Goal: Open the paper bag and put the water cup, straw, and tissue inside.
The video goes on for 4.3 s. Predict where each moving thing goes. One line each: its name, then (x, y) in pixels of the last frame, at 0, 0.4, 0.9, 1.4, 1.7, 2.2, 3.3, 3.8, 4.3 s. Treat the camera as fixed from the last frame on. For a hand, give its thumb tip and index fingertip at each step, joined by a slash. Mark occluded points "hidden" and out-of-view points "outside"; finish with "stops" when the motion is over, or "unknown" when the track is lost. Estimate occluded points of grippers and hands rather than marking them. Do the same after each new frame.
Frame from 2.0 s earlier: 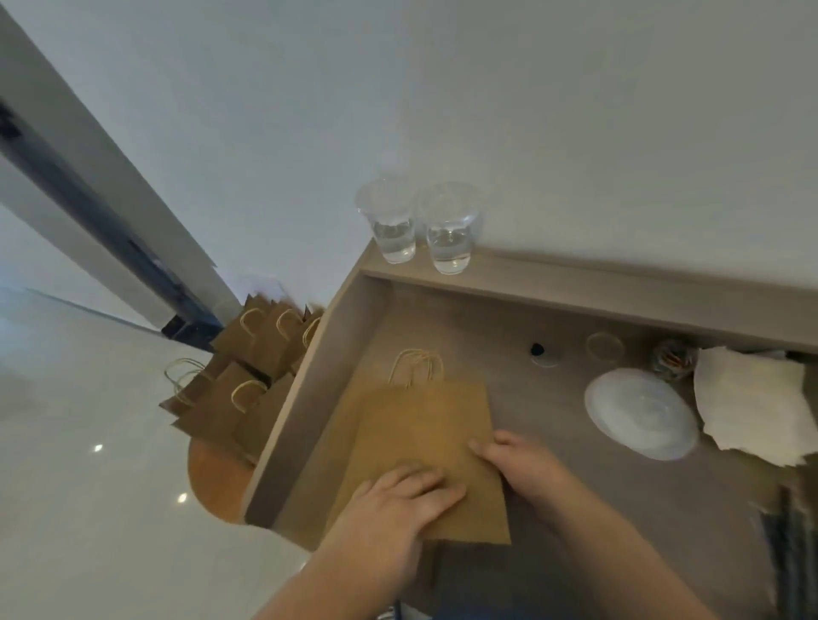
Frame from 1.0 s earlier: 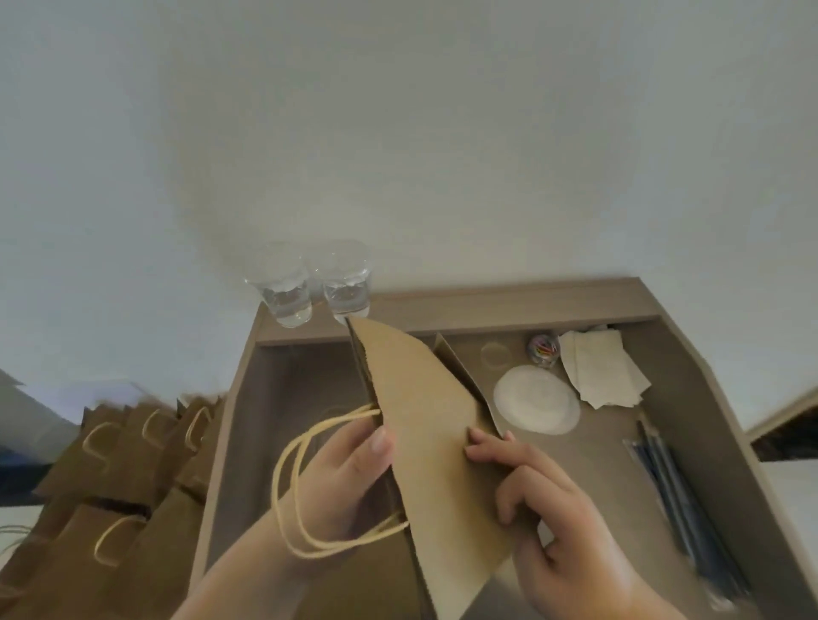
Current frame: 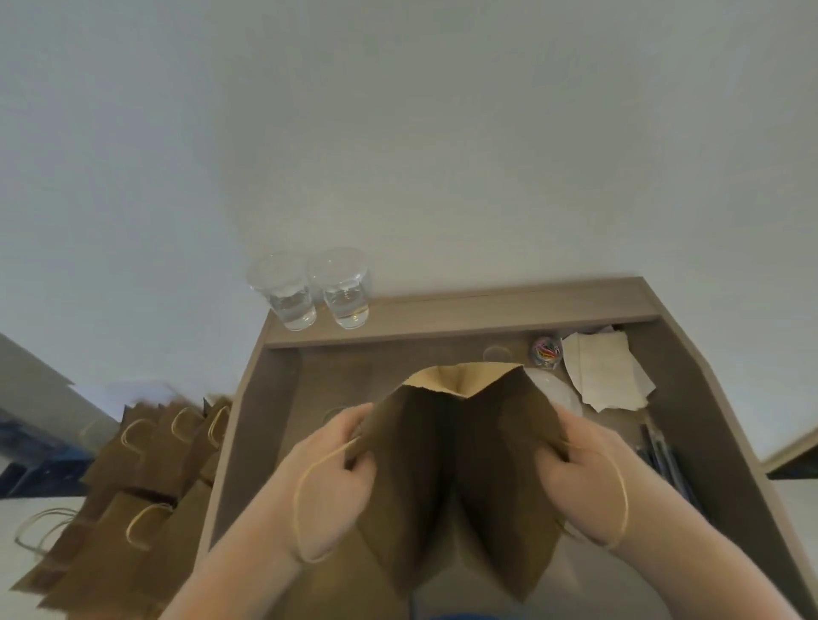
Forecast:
brown paper bag: (458, 473) (469, 456) (487, 517) (472, 480) (454, 448) (463, 451) (464, 465) (446, 471) (468, 457)
lidded plastic water cup: (344, 289) (344, 289) (344, 289) (344, 289) (344, 289) (341, 292) (438, 470) (449, 461) (506, 474)
left hand: (374, 441)/(388, 412) (354, 460)/(353, 384) (376, 456)/(415, 461) (427, 456)/(393, 449) (402, 465)/(420, 426) (412, 501)/(427, 411) (402, 497)/(406, 383) (395, 491)/(404, 391) (423, 531)/(392, 478)
right hand: (523, 440)/(508, 436) (563, 430)/(538, 415) (459, 417)/(463, 427) (430, 434)/(426, 442) (365, 286)/(353, 287) (298, 298)/(338, 249) (447, 485)/(411, 401) (433, 459)/(432, 434) (515, 505)/(519, 447)

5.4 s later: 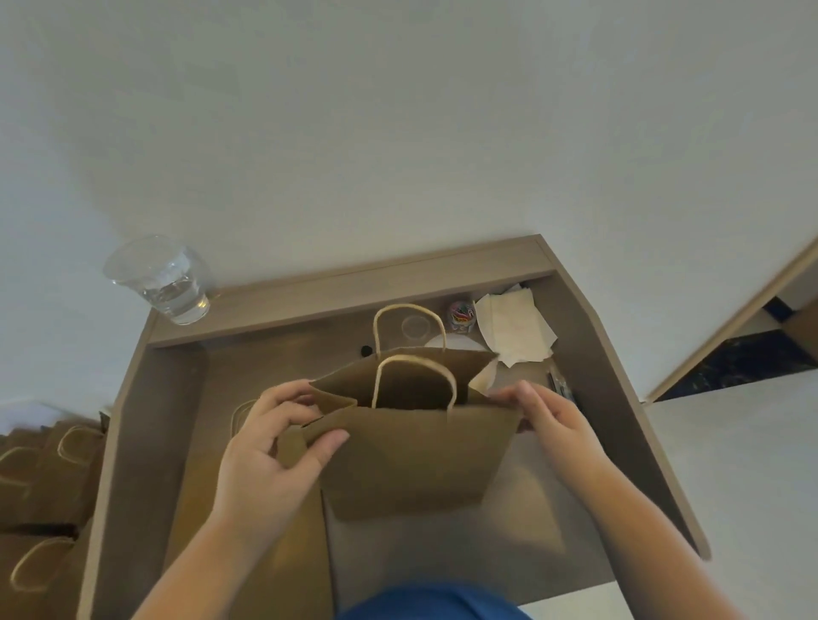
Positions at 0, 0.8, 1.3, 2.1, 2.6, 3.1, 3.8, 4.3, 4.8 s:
brown paper bag: (412, 435) (404, 442) (407, 436) (405, 433) (418, 440) (405, 439) (404, 448) (416, 458) (435, 474)
wrapped black straw: hidden (544, 400) (545, 372) (454, 398) (386, 417) hidden hidden hidden hidden
left hand: (340, 432)/(332, 423) (336, 442)/(333, 429) (347, 482)/(338, 412) (337, 471)/(321, 408) (353, 493)/(339, 458) (352, 458)/(343, 438) (353, 416)/(359, 393) (360, 409)/(369, 402) (378, 432)/(381, 413)
right hand: (514, 383)/(491, 394) (545, 404)/(550, 400) (544, 379)/(548, 380) (443, 345)/(441, 361) (451, 504)/(453, 464) (453, 445)/(447, 429) (434, 422)/(418, 399) (476, 371)/(476, 436) (471, 314)/(459, 317)

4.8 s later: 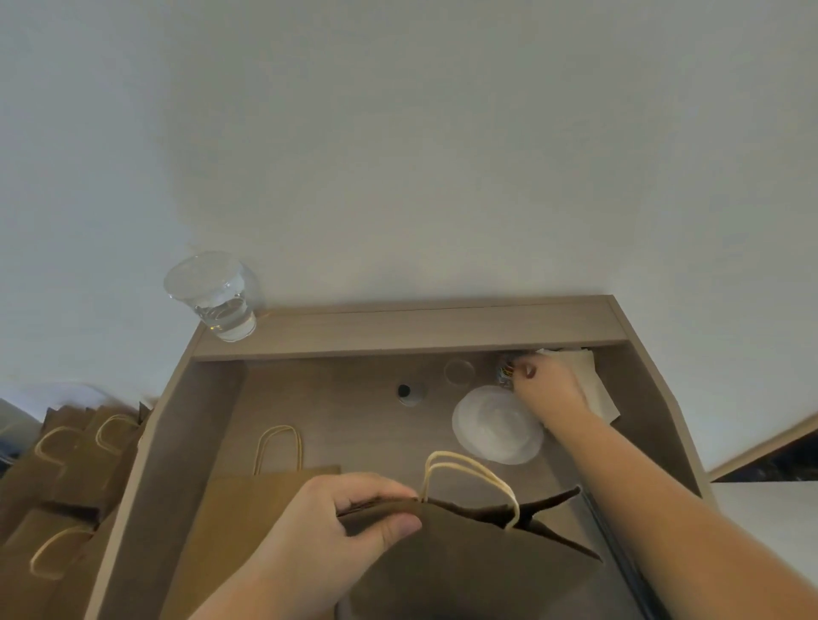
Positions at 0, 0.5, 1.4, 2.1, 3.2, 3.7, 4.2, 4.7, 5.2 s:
brown paper bag: (467, 562) (466, 572) (455, 561) (454, 570) (454, 570) (454, 570) (454, 570) (461, 567) (448, 573)
blue paper clip: hidden hidden hidden (493, 420) (405, 588) (417, 586) (519, 490) (463, 492) hidden
left hand: (414, 518)/(420, 499) (403, 530)/(405, 496) (389, 536)/(398, 501) (365, 533)/(411, 477) outside/(380, 615) outside/(393, 619) outside/(396, 505) (446, 537)/(436, 510) (440, 525)/(431, 520)
right hand: (523, 372)/(509, 373) (521, 372)/(514, 382) (522, 370)/(521, 375) (494, 426)/(491, 425) (405, 614)/(399, 604) outside/(422, 596) (539, 508)/(526, 498) (457, 479)/(467, 487) (437, 504)/(441, 509)

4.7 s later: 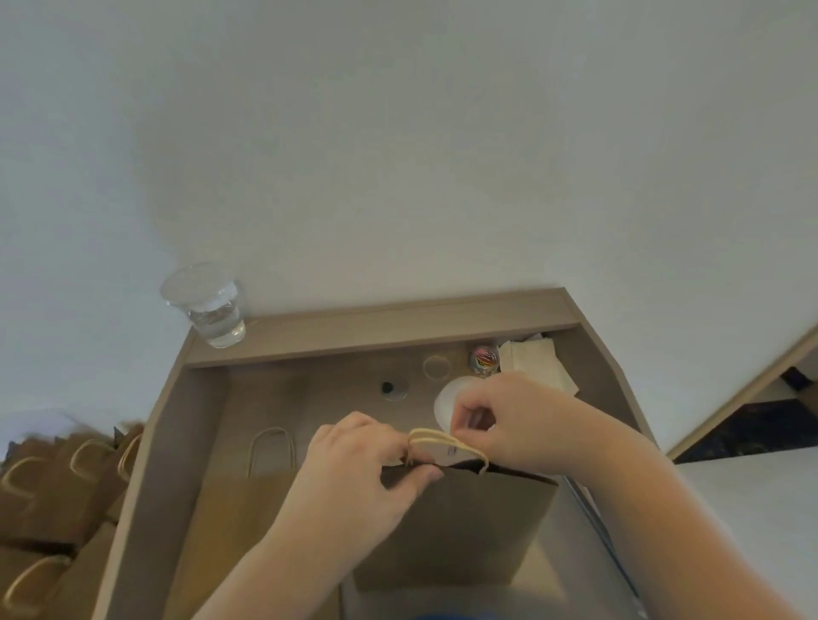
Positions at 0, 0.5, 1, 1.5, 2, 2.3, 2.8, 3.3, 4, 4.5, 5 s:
brown paper bag: (454, 524) (443, 531) (447, 528) (439, 529) (447, 521) (443, 515) (462, 514) outside hidden hidden outside
left hand: (443, 470)/(432, 461) (437, 464)/(428, 469) (420, 472)/(428, 473) (388, 484)/(395, 440) (384, 493)/(389, 478) (389, 464)/(402, 447) (394, 462)/(402, 446) outside unknown
right hand: (447, 433)/(456, 440) (434, 448)/(437, 455) (426, 470)/(430, 474) (417, 477)/(426, 474) (598, 461)/(539, 481) (512, 494)/(498, 471) (543, 472)/(525, 451) unknown

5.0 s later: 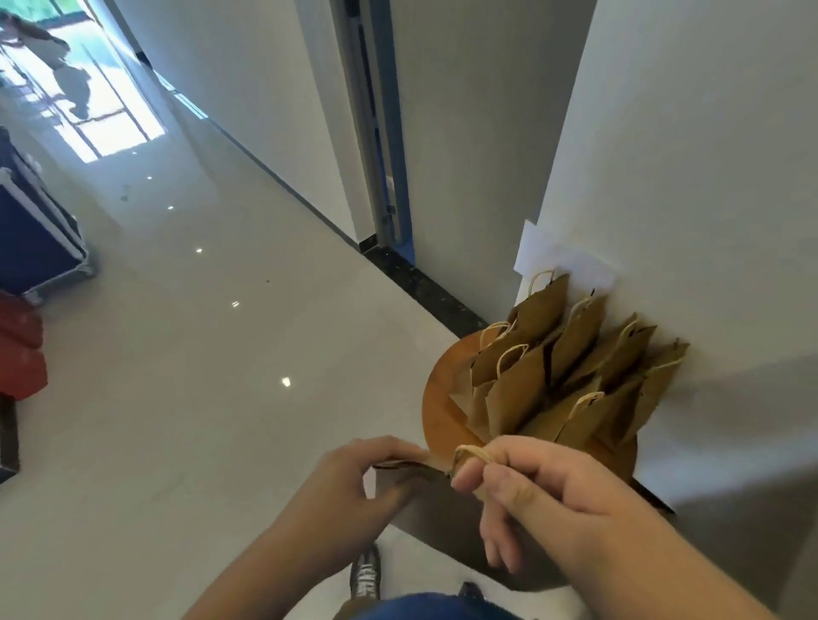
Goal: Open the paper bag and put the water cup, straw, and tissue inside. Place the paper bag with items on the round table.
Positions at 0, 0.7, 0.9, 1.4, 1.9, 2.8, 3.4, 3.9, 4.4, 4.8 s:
brown paper bag: (467, 524) (554, 430) (586, 429) (614, 425) (621, 430) (593, 441) (606, 450) stops
left hand: (422, 475)/(439, 459) (514, 332)/(543, 311) (529, 343)/(558, 323) (578, 340)/(601, 322) (600, 353)/(622, 336) (570, 354)/(592, 337) (590, 354)/(618, 321) (704, 440)/(759, 408) outside outside
right hand: (482, 469)/(453, 482) (631, 420)/(593, 437) (660, 428)/(625, 440) (610, 414)/(612, 414) (625, 434)/(614, 427) (609, 428)/(587, 442) (665, 424)/(680, 433) outside outside outside

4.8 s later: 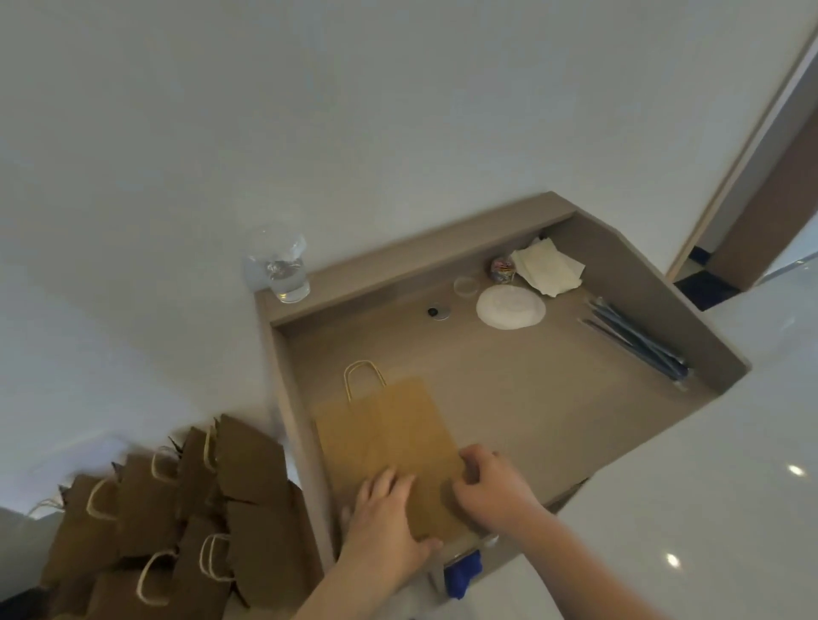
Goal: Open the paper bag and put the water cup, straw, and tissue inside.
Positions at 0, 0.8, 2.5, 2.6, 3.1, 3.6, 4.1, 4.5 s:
brown paper bag: (390, 454) (402, 376) (442, 302) (444, 304) (430, 368) (427, 365) (422, 373) (422, 345)
left hand: (449, 537)/(418, 468) (394, 395)/(388, 389) (482, 319)/(479, 292) (484, 314)/(472, 290) (348, 405)/(358, 420) (375, 376)/(315, 316) (394, 378)/(374, 338) (412, 385)/(382, 320)
right hand: (451, 481)/(455, 463) (440, 377)/(429, 378) (453, 348)/(432, 299) (454, 359)/(429, 286) (477, 343)/(475, 344) (456, 299)/(454, 306) (407, 340)/(393, 349) (244, 254)/(259, 205)

